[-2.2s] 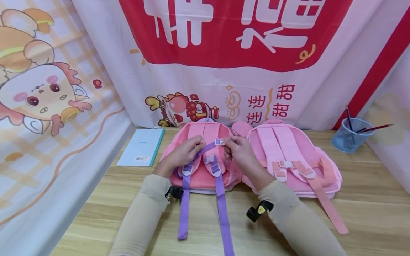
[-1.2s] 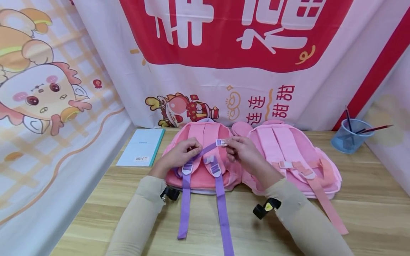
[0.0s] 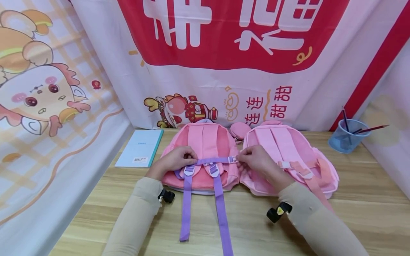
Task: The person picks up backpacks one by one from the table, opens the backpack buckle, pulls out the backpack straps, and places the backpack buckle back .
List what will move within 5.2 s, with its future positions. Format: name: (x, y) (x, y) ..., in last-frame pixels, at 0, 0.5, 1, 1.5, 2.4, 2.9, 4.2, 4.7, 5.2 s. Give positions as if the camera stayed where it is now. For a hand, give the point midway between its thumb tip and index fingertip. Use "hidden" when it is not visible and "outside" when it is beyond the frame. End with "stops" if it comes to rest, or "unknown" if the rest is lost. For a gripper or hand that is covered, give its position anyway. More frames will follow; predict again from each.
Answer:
left hand: (194, 161) (194, 161) (194, 161) (194, 159) (216, 153) (237, 154) (274, 164) stops
right hand: (234, 158) (235, 161) (236, 163) (235, 160) (259, 157) (277, 157) (285, 165) stops

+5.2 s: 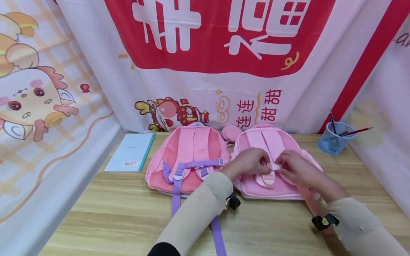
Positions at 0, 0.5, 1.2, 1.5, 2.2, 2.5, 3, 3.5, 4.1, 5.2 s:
left hand: (265, 169) (265, 169) (265, 168) (265, 168) (265, 168) (265, 168) (265, 168) (265, 167) (264, 162) (264, 155)
right hand: (272, 169) (272, 168) (271, 168) (273, 167) (281, 163) (281, 166) (279, 168) (273, 169) (270, 166) (273, 154)

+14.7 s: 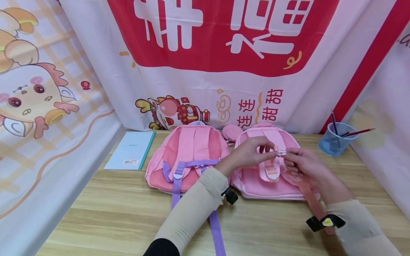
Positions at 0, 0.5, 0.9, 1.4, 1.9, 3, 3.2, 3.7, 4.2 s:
right hand: (278, 154) (280, 155) (278, 153) (279, 150) (278, 152) (281, 149) (280, 149) (281, 148) (284, 147)

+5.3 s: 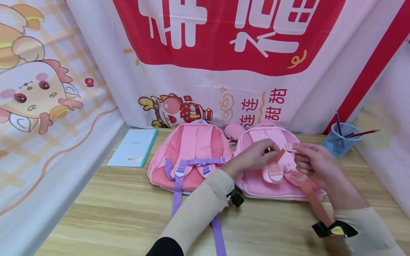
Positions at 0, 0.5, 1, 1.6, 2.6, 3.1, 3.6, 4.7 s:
right hand: (289, 145) (287, 147) (289, 150) (286, 151) (285, 151) (283, 151) (283, 152) (287, 151)

